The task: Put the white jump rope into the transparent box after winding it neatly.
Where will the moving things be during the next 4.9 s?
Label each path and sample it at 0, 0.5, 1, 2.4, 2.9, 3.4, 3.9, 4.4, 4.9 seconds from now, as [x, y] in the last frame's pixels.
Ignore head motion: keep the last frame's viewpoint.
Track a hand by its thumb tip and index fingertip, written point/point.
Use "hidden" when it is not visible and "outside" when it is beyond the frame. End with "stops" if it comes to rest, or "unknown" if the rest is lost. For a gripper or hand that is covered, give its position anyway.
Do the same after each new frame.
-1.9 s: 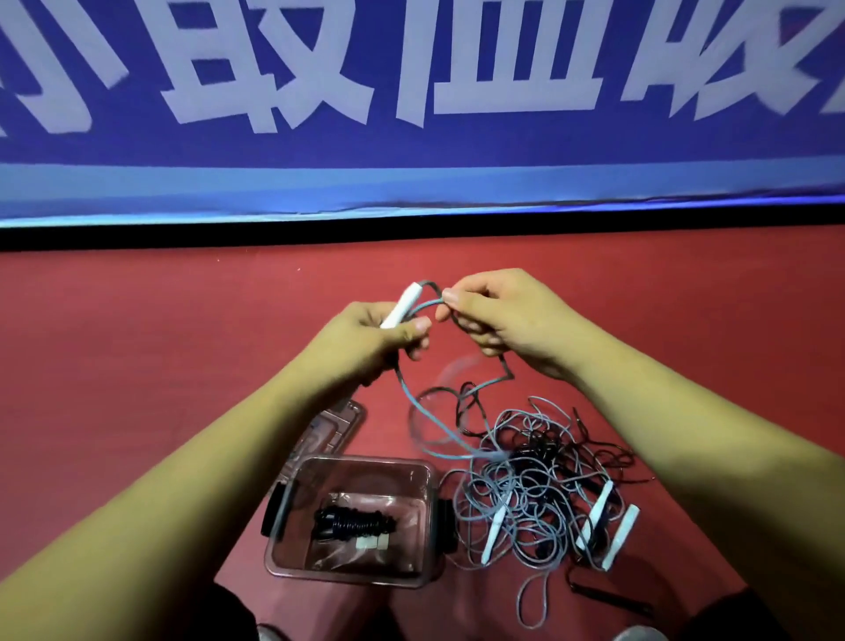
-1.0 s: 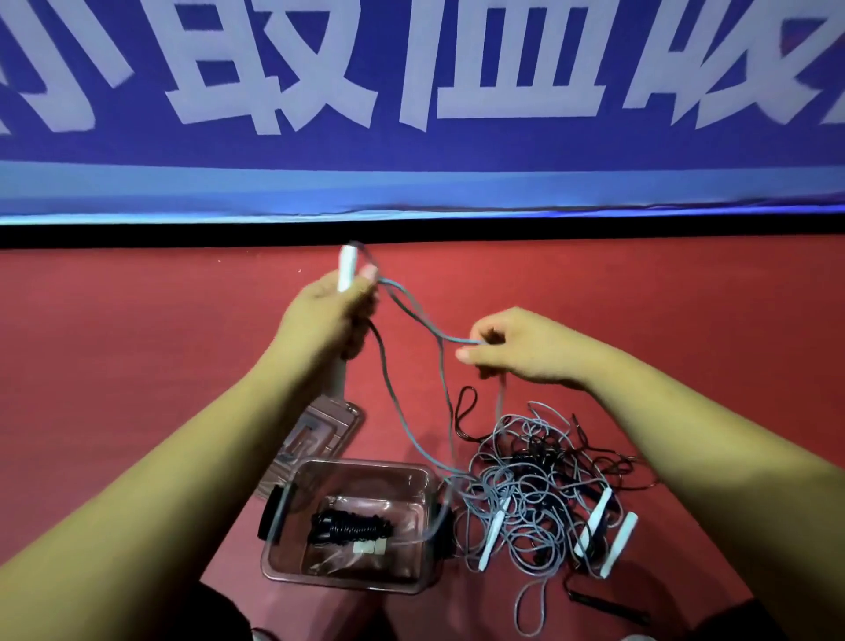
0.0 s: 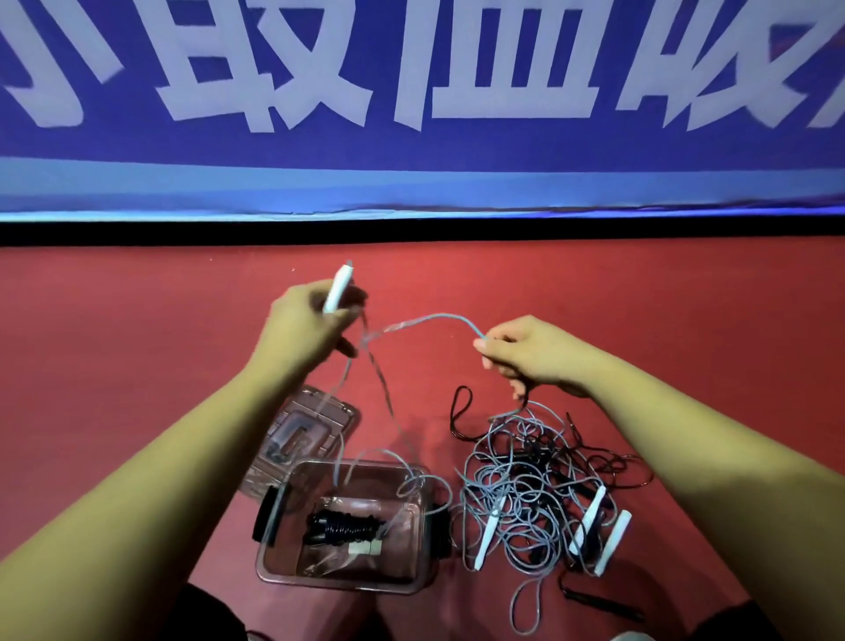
white-handled jump rope with gray cord: [337, 293] [297, 275] [353, 280] [402, 363] [408, 421] [392, 400] [407, 409] [450, 360] [441, 311]
left hand: [356, 311]/[367, 299] [332, 273]/[337, 277] [387, 283]/[388, 298] [436, 343]/[455, 354] [467, 390]/[463, 410] [444, 354]/[463, 369] [462, 386]/[460, 398] [455, 389]/[465, 407] [446, 345]/[455, 355]
right hand: [474, 345]/[487, 370] [494, 378]/[505, 391] [461, 322]/[474, 340] [471, 285]/[467, 302] [495, 285]/[471, 330] [468, 324]/[465, 341] [441, 334]/[448, 355] [492, 296]/[506, 320] [506, 266]/[507, 298]

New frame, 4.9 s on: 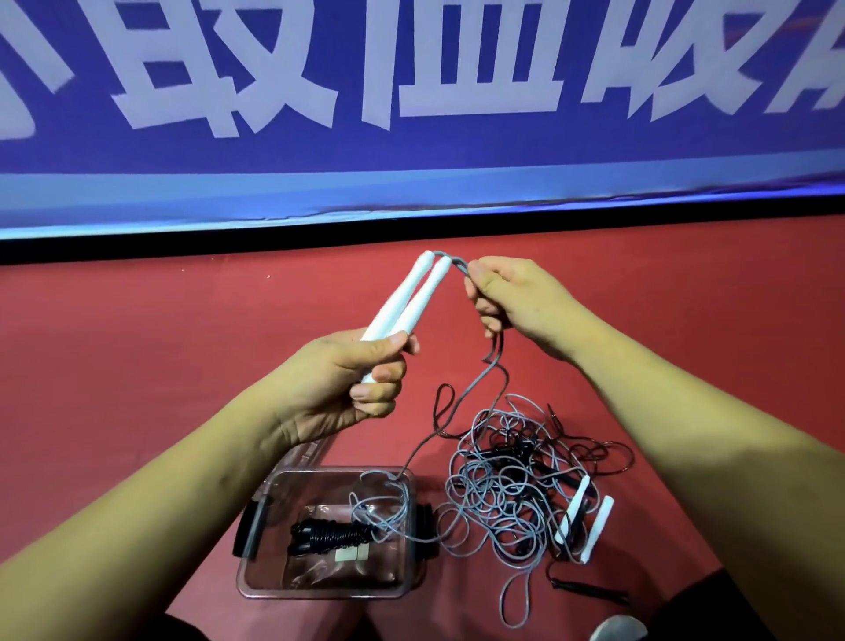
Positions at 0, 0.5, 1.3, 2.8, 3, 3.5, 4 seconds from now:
white-handled jump rope with gray cord: [403, 312] [310, 280] [329, 297] [416, 415] [435, 428] [365, 307] [365, 326]
left hand: [408, 346]/[418, 355] [331, 282]/[345, 294] [346, 286]/[370, 298] [377, 453]/[380, 436] [394, 446]/[396, 432] [351, 350]/[339, 345] [339, 343]/[331, 342]
right hand: [467, 263]/[469, 295] [403, 335]/[400, 365] [357, 369]/[365, 408] [429, 345]/[444, 360] [431, 355]/[435, 359] [380, 354]/[375, 373] [364, 387]/[396, 389]

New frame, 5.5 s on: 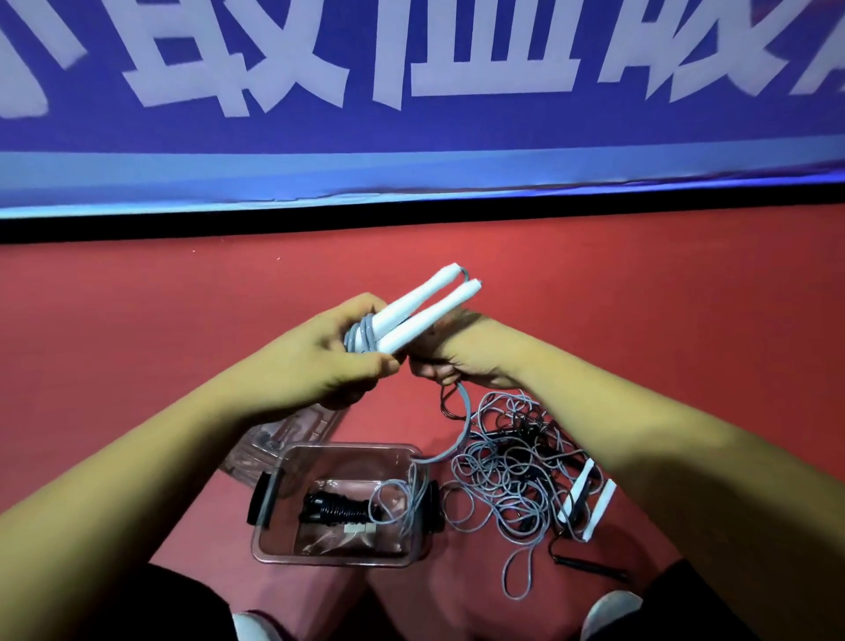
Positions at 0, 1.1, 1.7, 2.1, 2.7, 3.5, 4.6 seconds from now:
white-handled jump rope with gray cord: [396, 322] [438, 397] [423, 333] [357, 305] [434, 378] [417, 299] [428, 382]
left hand: [401, 372]/[391, 340] [454, 434]/[420, 404] [422, 369]/[425, 310] [363, 332]/[350, 320] [452, 410]/[425, 386] [425, 314]/[424, 312] [434, 403]/[415, 394]
right hand: [395, 344]/[398, 364] [419, 349]/[424, 343] [416, 354]/[413, 362] [398, 352]/[400, 373] [422, 351]/[432, 345] [426, 326]/[421, 340] [439, 335]/[444, 337]

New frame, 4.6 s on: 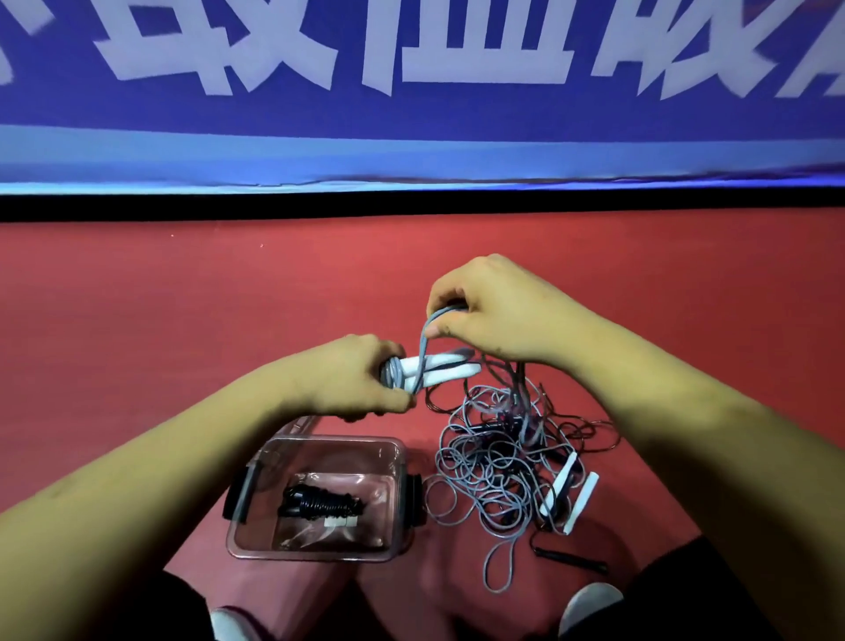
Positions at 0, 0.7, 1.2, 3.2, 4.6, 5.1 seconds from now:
white-handled jump rope with gray cord: [412, 374] [440, 384] [381, 288] [332, 312] [401, 374] [414, 369]
left hand: [418, 396]/[398, 386] [466, 413]/[420, 407] [401, 309]/[382, 301] [345, 338]/[335, 317] [401, 393]/[390, 376] [433, 388]/[414, 392]
right hand: [424, 325]/[430, 328] [424, 335]/[428, 325] [410, 328]/[416, 355] [452, 346]/[470, 346] [406, 327]/[411, 331] [417, 330]/[415, 336]

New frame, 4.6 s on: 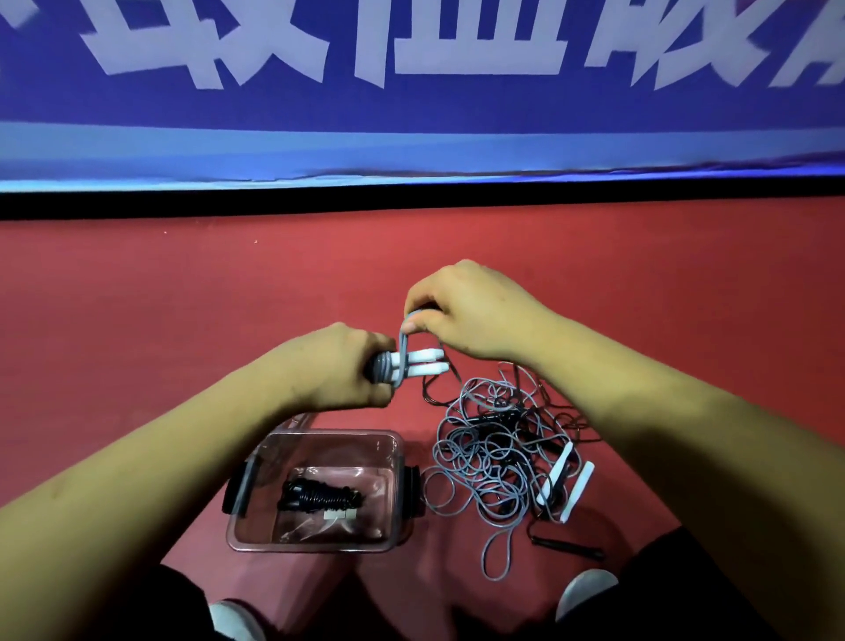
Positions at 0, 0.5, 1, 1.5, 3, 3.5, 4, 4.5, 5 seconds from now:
white-handled jump rope with gray cord: [396, 366] [408, 361] [324, 255] [318, 292] [268, 239] [234, 280] [433, 434] [369, 288] [305, 300]
left hand: [396, 385]/[385, 369] [427, 379]/[408, 384] [343, 255]/[343, 256] [321, 307]/[302, 290] [291, 239]/[282, 234] [246, 301]/[231, 279] [450, 462]/[411, 443] [397, 290]/[406, 248] [307, 321]/[303, 297]
right hand: [400, 320]/[405, 323] [411, 323]/[409, 329] [396, 312]/[390, 338] [379, 334]/[401, 345] [378, 356]/[371, 359] [372, 332]/[386, 359] [457, 253]/[437, 258] [468, 322]/[445, 325] [380, 343]/[377, 371]

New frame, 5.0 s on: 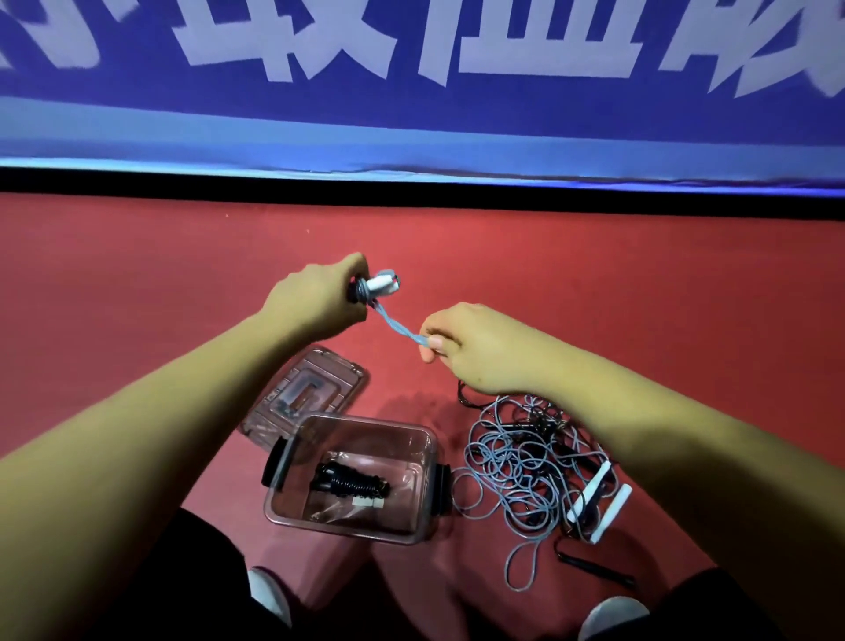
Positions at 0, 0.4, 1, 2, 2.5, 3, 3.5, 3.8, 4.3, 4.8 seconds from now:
white-handled jump rope with gray cord: [364, 288] [447, 359] [417, 284] [413, 298] [444, 338] [432, 301] [429, 300] [427, 309] [429, 342] [470, 386]
left hand: [361, 309]/[360, 286] [469, 387]/[419, 366] [441, 289]/[449, 283] [431, 309]/[406, 299] [478, 362]/[428, 359] [466, 328]/[451, 278] [467, 306]/[469, 283] [470, 311]/[474, 295] [448, 361]/[435, 346] [507, 409]/[454, 398]
right hand: [435, 337]/[430, 364] [462, 276]/[471, 302] [462, 313]/[463, 339] [434, 317]/[469, 329] [447, 298]/[456, 314] [461, 296]/[466, 283] [470, 295]/[475, 296] [470, 293]/[479, 292] [442, 311]/[477, 334] [448, 329]/[500, 355]

